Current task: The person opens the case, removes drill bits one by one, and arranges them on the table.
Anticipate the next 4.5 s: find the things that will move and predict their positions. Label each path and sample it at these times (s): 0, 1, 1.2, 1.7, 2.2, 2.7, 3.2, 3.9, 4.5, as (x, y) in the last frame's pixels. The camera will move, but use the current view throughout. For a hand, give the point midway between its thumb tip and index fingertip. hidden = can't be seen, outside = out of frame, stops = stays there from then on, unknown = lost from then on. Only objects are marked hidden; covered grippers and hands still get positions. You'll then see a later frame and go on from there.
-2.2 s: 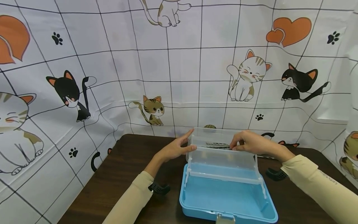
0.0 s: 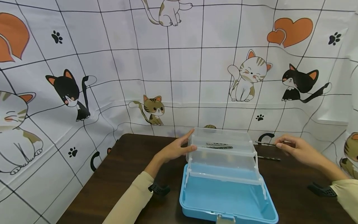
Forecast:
thin metal drill bit: (266, 144) (266, 158) (266, 159) (266, 160) stops
right hand: (272, 145) (271, 158) (271, 159) (271, 159) (270, 160) (270, 157) (262, 147) (247, 138) (234, 142)

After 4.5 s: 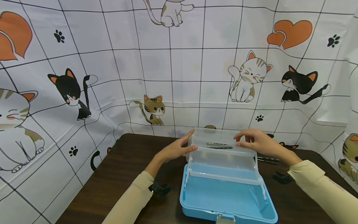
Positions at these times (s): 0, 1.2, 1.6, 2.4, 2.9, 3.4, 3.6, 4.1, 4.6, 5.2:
dark metal drill bit: hidden (219, 147) (219, 147) (220, 147) (223, 146) (228, 145) (233, 145) (244, 144) (258, 144) (268, 148)
right hand: (234, 142) (225, 148) (225, 149) (227, 148) (230, 147) (237, 145) (241, 145) (252, 145) (265, 146) (274, 150)

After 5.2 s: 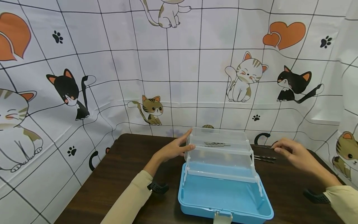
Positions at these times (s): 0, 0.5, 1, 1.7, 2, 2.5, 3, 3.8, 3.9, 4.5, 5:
dark metal drill bit: (264, 147) (267, 154) (265, 157) stops
right hand: (270, 149) (274, 155) (271, 160) (268, 160) (267, 160) (267, 159) (268, 159) (265, 145) (264, 142) (243, 135) (226, 145)

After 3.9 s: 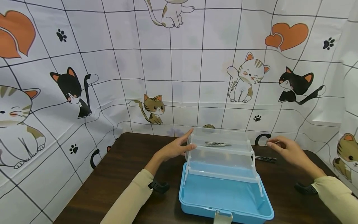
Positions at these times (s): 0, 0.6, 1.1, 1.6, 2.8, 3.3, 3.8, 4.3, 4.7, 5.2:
silver drill bit: hidden hidden (220, 144) (218, 144) (216, 143) (216, 144) (220, 143) (237, 140) (252, 136) (278, 141)
right hand: (265, 143) (244, 135) (227, 145) (223, 147) (218, 148) (219, 147) (226, 138) (242, 133) (260, 129) (278, 138)

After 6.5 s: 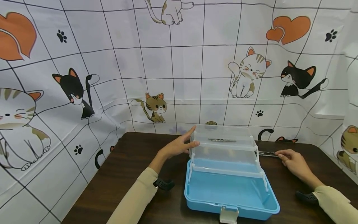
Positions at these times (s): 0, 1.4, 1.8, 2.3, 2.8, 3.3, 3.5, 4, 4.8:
thin silver drill bit: hidden (225, 141) (225, 141) (225, 141) (224, 142) (224, 141) (225, 141) (236, 138) (270, 143)
right hand: (274, 153) (268, 139) (243, 132) (228, 140) (230, 144) (231, 141) (232, 140) (244, 138) (278, 145)

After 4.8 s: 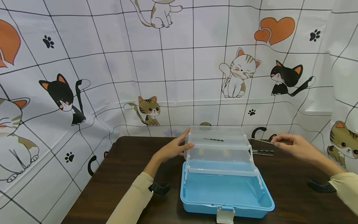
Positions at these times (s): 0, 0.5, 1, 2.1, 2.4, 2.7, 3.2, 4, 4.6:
thin silver drill bit: (263, 141) (269, 151) (263, 155) stops
right hand: (270, 142) (275, 151) (269, 155) (268, 153) (266, 150) (261, 144) (244, 134) (216, 139) (216, 143)

